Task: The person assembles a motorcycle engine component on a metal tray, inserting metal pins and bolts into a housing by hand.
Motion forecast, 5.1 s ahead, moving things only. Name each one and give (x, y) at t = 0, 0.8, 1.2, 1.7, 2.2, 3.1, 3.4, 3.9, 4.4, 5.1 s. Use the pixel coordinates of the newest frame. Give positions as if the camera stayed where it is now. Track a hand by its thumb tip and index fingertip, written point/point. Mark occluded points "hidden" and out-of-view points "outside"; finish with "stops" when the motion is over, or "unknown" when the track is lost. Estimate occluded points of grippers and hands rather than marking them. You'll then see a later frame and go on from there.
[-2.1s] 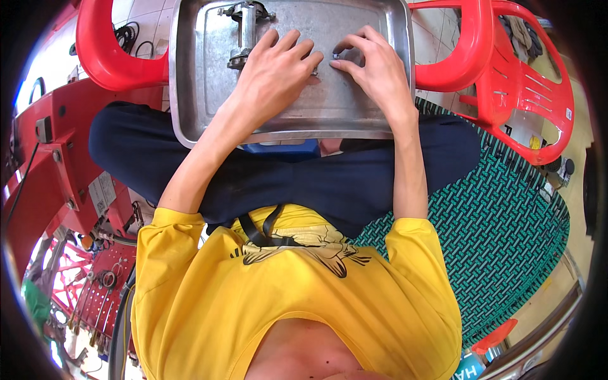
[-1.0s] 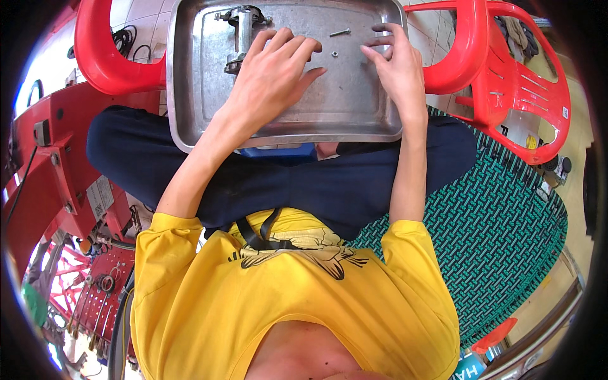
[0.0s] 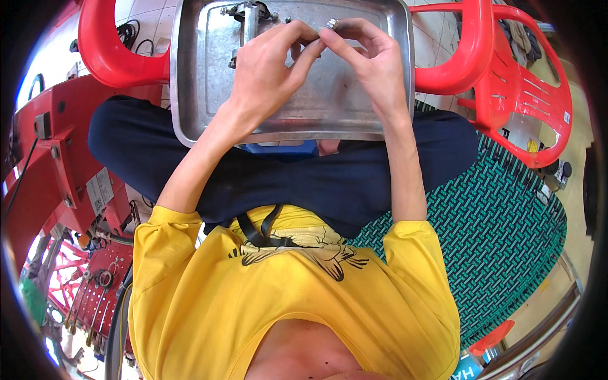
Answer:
long steel bolt with threaded fittings: (328, 28) (329, 28) (327, 31) (338, 23) (323, 33) (333, 33) (336, 39) (340, 45) (319, 34) (324, 41)
left hand: (319, 47)/(314, 40) (324, 45)/(326, 50) (325, 47)/(327, 56) (327, 41)/(333, 48) (322, 41)/(327, 48) (320, 39)/(317, 39) (317, 41)/(317, 44) (322, 43)/(328, 62) (306, 35)/(306, 56) (310, 39)/(309, 61)
right hand: (323, 38)/(325, 30) (325, 41)/(333, 32) (324, 43)/(330, 36) (332, 35)/(336, 27) (318, 41)/(327, 29) (324, 33)/(326, 49) (325, 37)/(331, 51) (326, 46)/(337, 52) (360, 184)/(357, 187) (347, 139)/(344, 128)

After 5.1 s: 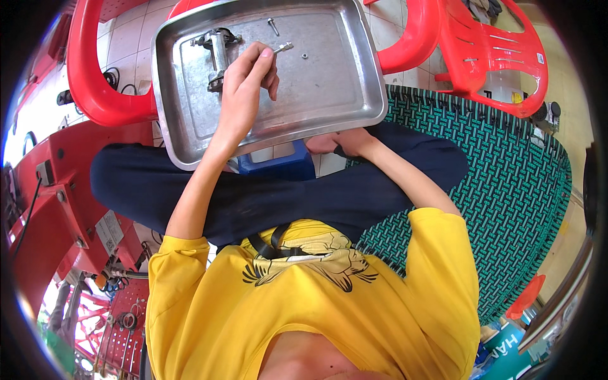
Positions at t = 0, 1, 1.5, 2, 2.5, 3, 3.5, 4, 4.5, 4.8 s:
long steel bolt with threaded fittings: (283, 48) (274, 53) (279, 54) (279, 53) (280, 53) (277, 46) (305, 55) (299, 67) (294, 63) (296, 63)
left hand: (270, 50)/(275, 69) (262, 55)/(267, 73) (266, 55)/(271, 75) (265, 56)/(270, 74) (269, 56)/(272, 76) (271, 59)/(273, 63) (289, 67)/(290, 61) (282, 75)/(286, 65) (283, 65)/(284, 73) (287, 69)/(285, 62)
right hand: (335, 139)/(329, 130) (319, 127)/(310, 112) (317, 122)/(307, 114) (315, 130)/(310, 120) (315, 137)/(314, 127) (330, 171)/(319, 168) (299, 62)/(303, 59) (290, 74)/(296, 65) (301, 59)/(304, 60) (302, 58)/(305, 66)

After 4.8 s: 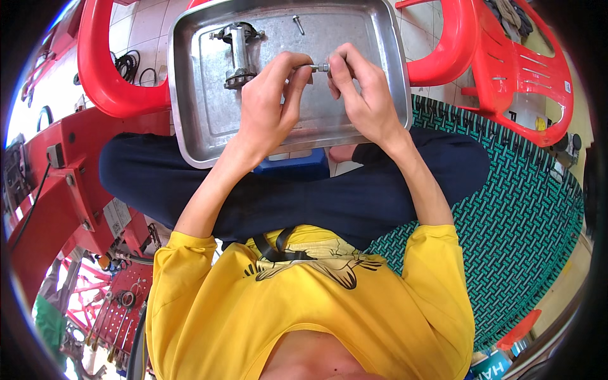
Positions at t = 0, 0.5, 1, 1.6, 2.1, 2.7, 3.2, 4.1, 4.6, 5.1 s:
long steel bolt with threaded fittings: (320, 67) (321, 72) (311, 57) (310, 57) (316, 61) (309, 57) (317, 63) (311, 59) (319, 62) (319, 60)
left hand: (310, 73)/(309, 66) (317, 78)/(311, 76) (305, 57)/(302, 76) (308, 59)/(306, 69) (313, 66)/(311, 58) (305, 65)/(307, 52) (307, 68)/(310, 55) stops
right hand: (327, 64)/(330, 72) (324, 67)/(330, 75) (314, 65)/(319, 50) (311, 66)/(319, 50) (318, 62)/(324, 50) (323, 57)/(319, 52) (320, 66)/(322, 56) (322, 58)/(321, 50) (322, 63)/(323, 55) (329, 58)/(325, 48)

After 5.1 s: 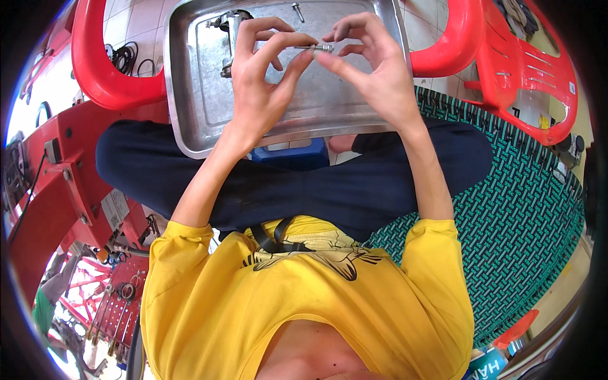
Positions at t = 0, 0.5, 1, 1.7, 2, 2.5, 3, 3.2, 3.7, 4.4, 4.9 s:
right hand: (328, 45)/(325, 35) (320, 54)/(325, 42) (328, 42)/(323, 38) (322, 52)/(327, 40) (322, 49)/(326, 41) (328, 47)/(322, 45) (328, 49)/(329, 38) (323, 53)/(329, 37) (320, 61)/(327, 44) (322, 59)/(324, 52) (332, 47)/(323, 57)

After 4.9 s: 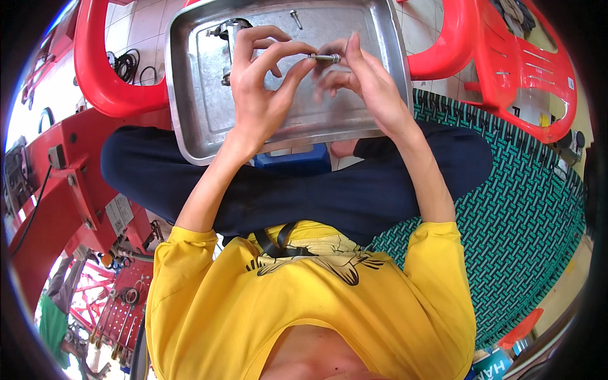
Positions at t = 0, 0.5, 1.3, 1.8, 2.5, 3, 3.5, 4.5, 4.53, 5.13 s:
long steel bolt with threaded fittings: (325, 57) (312, 63) (326, 57) (330, 54) (370, 48) (322, 59) (326, 55) (318, 46) (318, 46) (330, 54)
left hand: (308, 62)/(309, 49) (305, 58)/(302, 69) (307, 52)/(303, 62) (308, 58)/(301, 53) (312, 82)/(306, 72) (316, 69)/(315, 58) (321, 68)/(323, 68) (303, 47)/(313, 79) (302, 46)/(312, 80) (316, 57)/(321, 91)
right hand: (330, 54)/(322, 64) (322, 67)/(328, 60) (326, 65)/(333, 49) (327, 63)/(333, 47) (350, 50)/(365, 44) (329, 64)/(335, 53) (321, 61)/(334, 30) (319, 62)/(329, 27) (318, 62)/(329, 28) (332, 61)/(336, 34)

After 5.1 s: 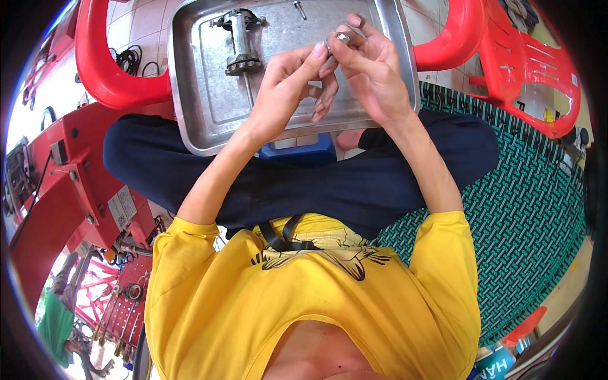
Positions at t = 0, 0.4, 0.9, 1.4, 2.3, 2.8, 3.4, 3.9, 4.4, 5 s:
long steel bolt with threaded fittings: (336, 42) (335, 44) (326, 37) (310, 31) (304, 24) (322, 31) (315, 42) (311, 37) stops
left hand: (322, 44)/(328, 79) (318, 41)/(314, 79) (315, 44)/(323, 67) (302, 37)/(314, 58) (297, 28)/(308, 52) (312, 38)/(315, 54) (311, 48)/(308, 36) (310, 50)/(304, 37) (310, 47)/(306, 41) (303, 38)/(303, 41)
right hand: (338, 49)/(341, 23) (333, 54)/(341, 26) (323, 49)/(341, 26) (313, 48)/(324, 19) (359, 20)/(341, 16) (343, 17)/(327, 32) (324, 28)/(325, 49) (332, 32)/(327, 50) (325, 35)/(322, 47) (324, 35)/(322, 45)

